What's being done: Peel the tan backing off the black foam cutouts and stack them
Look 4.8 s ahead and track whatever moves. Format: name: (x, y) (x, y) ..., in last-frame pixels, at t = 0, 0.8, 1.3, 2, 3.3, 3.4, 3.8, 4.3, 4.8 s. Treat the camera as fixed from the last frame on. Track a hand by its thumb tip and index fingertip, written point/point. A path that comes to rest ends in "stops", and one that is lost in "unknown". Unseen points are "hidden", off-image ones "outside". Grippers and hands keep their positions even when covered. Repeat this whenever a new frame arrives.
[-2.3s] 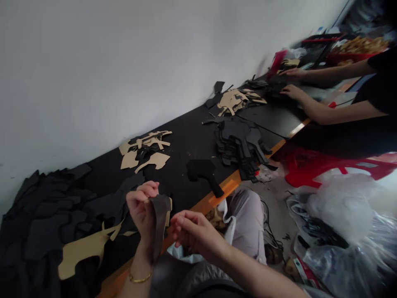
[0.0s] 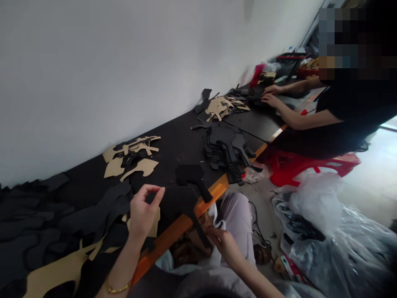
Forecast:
black foam cutout: (180, 200) (189, 171) (189, 172) (190, 173) (191, 173) (191, 173) (180, 184) (177, 192) (176, 192)
left hand: (163, 190)/(160, 192) (180, 166)/(176, 164) (181, 167)/(177, 166) (183, 168)/(178, 167) (185, 173)/(179, 166) (186, 173)/(179, 166) (174, 184)/(167, 178) (170, 194)/(163, 188) (170, 194)/(163, 188)
right hand: (213, 233)/(204, 224) (205, 186)/(202, 183) (205, 187)/(201, 185) (206, 187)/(201, 185) (206, 190)/(198, 187) (208, 191)/(198, 188) (206, 204)/(192, 200) (202, 211)/(191, 210) (206, 215)/(198, 217)

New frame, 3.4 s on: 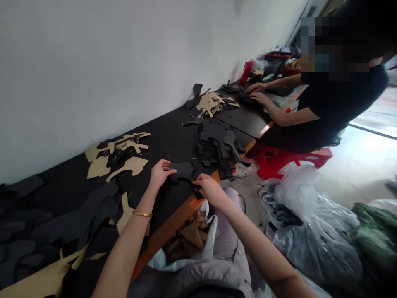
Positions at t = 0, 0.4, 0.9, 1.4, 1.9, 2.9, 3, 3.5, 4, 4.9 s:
black foam cutout: (182, 171) (172, 182) (169, 191) (169, 191) (166, 190) (167, 191) (167, 190) (167, 191) (167, 192) (214, 132)
black foam cutout: (135, 166) (135, 166) (135, 166) (135, 166) (135, 166) (135, 166) (135, 166) (135, 166) (135, 166) (140, 151)
left hand: (178, 171)/(171, 164) (165, 183)/(157, 176) (161, 193)/(154, 187) (161, 194)/(153, 187) (154, 188)/(154, 188) (158, 192)/(152, 188) (158, 192)/(151, 188) (160, 188)/(156, 170) (157, 188)/(153, 176) (119, 155)/(120, 147)
right hand: (200, 188)/(190, 185) (198, 201)/(184, 198) (195, 208)/(184, 208) (198, 212)/(191, 215) (165, 212)/(154, 206) (163, 222)/(156, 208) (163, 222)/(156, 208) (163, 223)/(156, 208) (177, 211)/(168, 201) (219, 138)/(221, 132)

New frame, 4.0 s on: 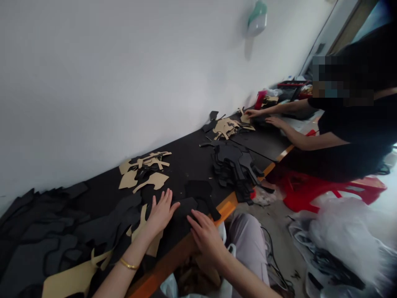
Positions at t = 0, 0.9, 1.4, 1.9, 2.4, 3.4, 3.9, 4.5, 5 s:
black foam cutout: (185, 208) (230, 153) stops
black foam cutout: (157, 180) (165, 166) (194, 228) (193, 243) (192, 248) (207, 240) (187, 251) (149, 243) (143, 244)
tan backing paper: hidden hidden hidden hidden hidden (213, 216) (213, 230) (213, 244) hidden
left hand: (176, 202)/(173, 191) (152, 169)/(152, 162) (191, 214)/(190, 205) (194, 224)/(196, 221) (195, 226)/(194, 225) (195, 251)/(197, 261) (169, 256)/(161, 253) (136, 214)/(142, 216) (134, 212)/(138, 221)
right hand: (194, 228)/(186, 217) (236, 159)/(237, 154) (196, 213)/(193, 209) (197, 220)/(195, 224) (196, 223)/(195, 227) (215, 205)/(217, 208) unknown

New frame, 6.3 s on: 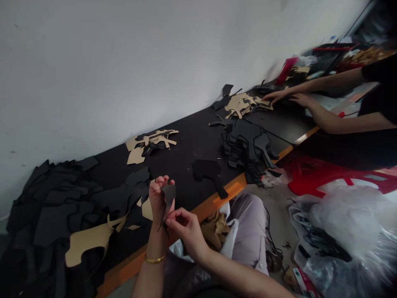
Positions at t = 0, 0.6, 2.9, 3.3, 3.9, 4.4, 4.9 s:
black foam cutout: (167, 201) (157, 205) hidden (165, 195) (183, 185) stops
black base cutout: (207, 169) (207, 169) (192, 185) (188, 188) hidden hidden hidden
left hand: (157, 184)/(159, 192) (150, 183)/(154, 184) unknown
right hand: (166, 221)/(169, 221) (168, 225)/(170, 226) (210, 195)/(205, 191) (209, 221)/(207, 214) (214, 208)/(211, 203) (208, 213)/(204, 209) (208, 212)/(203, 209)

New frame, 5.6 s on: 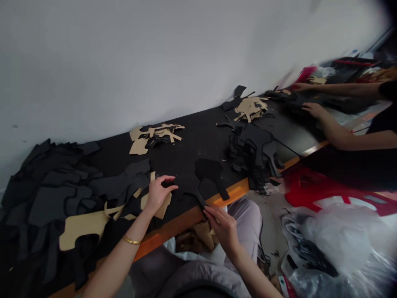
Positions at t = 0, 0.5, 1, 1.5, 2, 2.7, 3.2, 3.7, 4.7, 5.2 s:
right hand: (207, 213)/(203, 209) (208, 212)/(204, 208) (207, 212)/(202, 208) (206, 213)/(202, 210) (205, 212)/(203, 213) (205, 219)/(205, 215) (179, 206)/(181, 186) unknown

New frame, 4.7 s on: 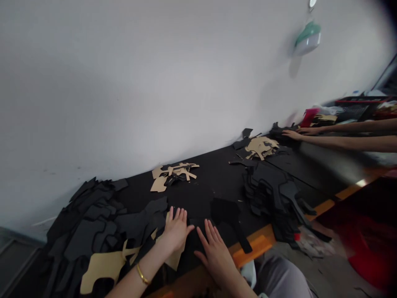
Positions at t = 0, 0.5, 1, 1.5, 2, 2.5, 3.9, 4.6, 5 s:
black foam cutout: (196, 228) (205, 231) (268, 172) (278, 173) (276, 175) stops
tan-backed black foam cutout: (159, 185) (162, 185) (166, 185) (159, 186) (167, 199) (196, 217) (209, 221) (220, 258) (224, 272)
right hand: (197, 252)/(197, 229) (222, 250)/(210, 233) (270, 193)/(263, 184) (272, 185)/(268, 176) (267, 187)/(268, 176) (218, 218)/(215, 204) (221, 231)/(217, 243) (236, 244)/(229, 242) (226, 259)/(224, 265)

